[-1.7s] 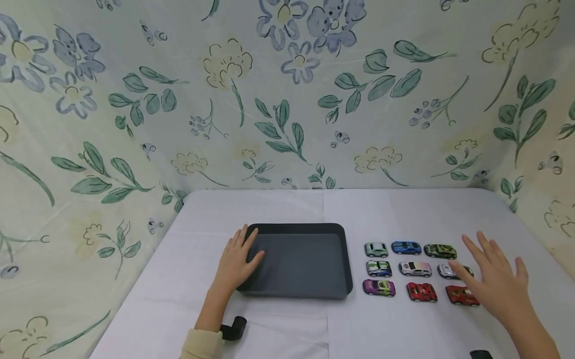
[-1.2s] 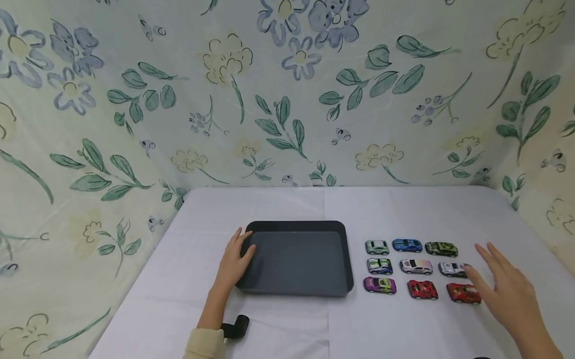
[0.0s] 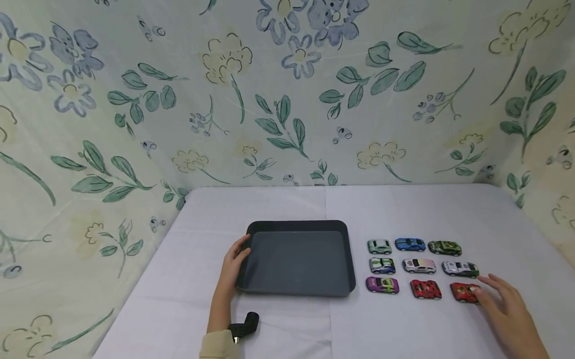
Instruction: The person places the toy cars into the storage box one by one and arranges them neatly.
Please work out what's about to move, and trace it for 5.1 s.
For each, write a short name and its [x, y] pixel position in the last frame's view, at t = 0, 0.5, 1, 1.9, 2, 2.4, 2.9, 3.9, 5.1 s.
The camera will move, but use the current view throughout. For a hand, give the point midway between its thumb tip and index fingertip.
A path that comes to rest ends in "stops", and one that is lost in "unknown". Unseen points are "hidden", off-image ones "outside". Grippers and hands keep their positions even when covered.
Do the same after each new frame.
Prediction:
red toy car with white and yellow markings: [466, 292] [467, 292] [469, 293] [472, 284] [471, 283] [462, 279] [452, 270] [394, 257] [326, 258]
right hand: [486, 283] [477, 286] [478, 288] [483, 284] [482, 282] [477, 279] [464, 270] [400, 258] [330, 261]

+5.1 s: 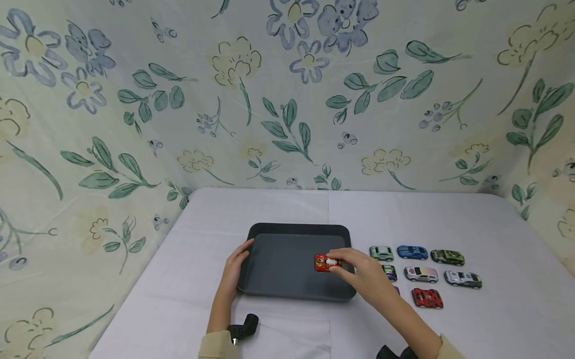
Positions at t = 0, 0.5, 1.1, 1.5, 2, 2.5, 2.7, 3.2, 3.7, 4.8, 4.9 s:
red toy car with white and yellow markings: [329, 262] [304, 262] [281, 270] [274, 275] [273, 281] stops
right hand: [333, 265] [308, 264] [284, 271] [276, 277] [275, 281] [275, 281] [275, 280] [276, 282] [278, 277] [291, 262] [293, 262]

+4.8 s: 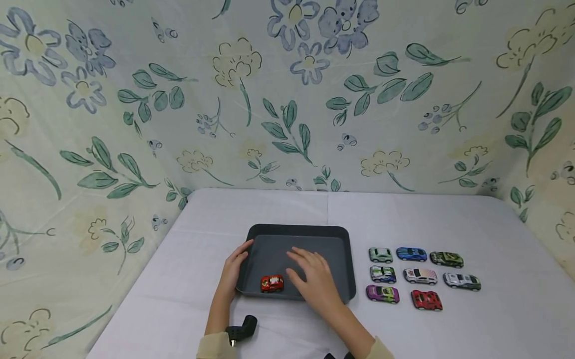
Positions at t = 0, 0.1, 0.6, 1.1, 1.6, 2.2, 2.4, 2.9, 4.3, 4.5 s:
right hand: [291, 263] [293, 263] [300, 263] [311, 260] [327, 261] [356, 263] [370, 264] [410, 262] [470, 275] [468, 277]

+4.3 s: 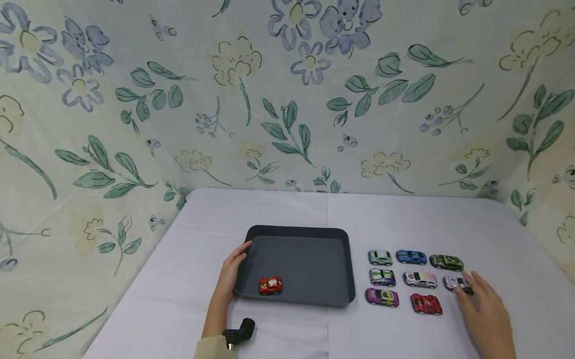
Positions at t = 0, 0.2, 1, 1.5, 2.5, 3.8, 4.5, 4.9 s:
white and green toy car: [459, 284] [459, 284] [460, 289] [462, 284] [451, 274] [405, 263] [363, 260] [348, 257]
right hand: [470, 278] [469, 280] [472, 291] [477, 287] [461, 278] [414, 270] [371, 264] [355, 261]

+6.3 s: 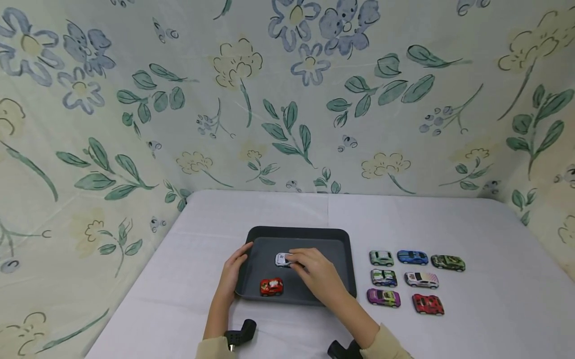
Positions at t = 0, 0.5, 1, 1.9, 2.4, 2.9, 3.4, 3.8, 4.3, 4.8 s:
white and green toy car: [288, 259] [273, 262] [270, 268] stops
right hand: [293, 264] [276, 266] [274, 270] [276, 272] [278, 268] [282, 261] [291, 254] [300, 256] [317, 258] [338, 260]

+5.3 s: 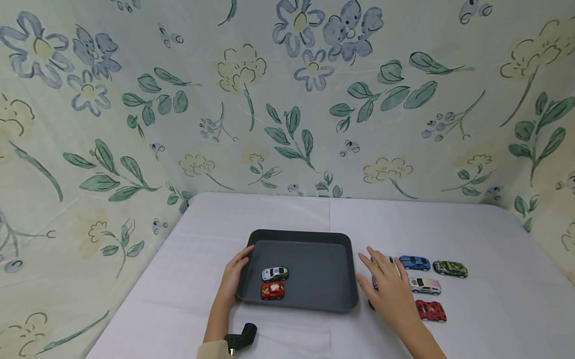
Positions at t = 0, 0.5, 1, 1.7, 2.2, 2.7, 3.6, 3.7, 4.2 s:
right hand: [364, 267] [390, 266] [432, 269] [455, 263] [451, 268] [456, 267] [456, 269] [456, 269] [449, 270]

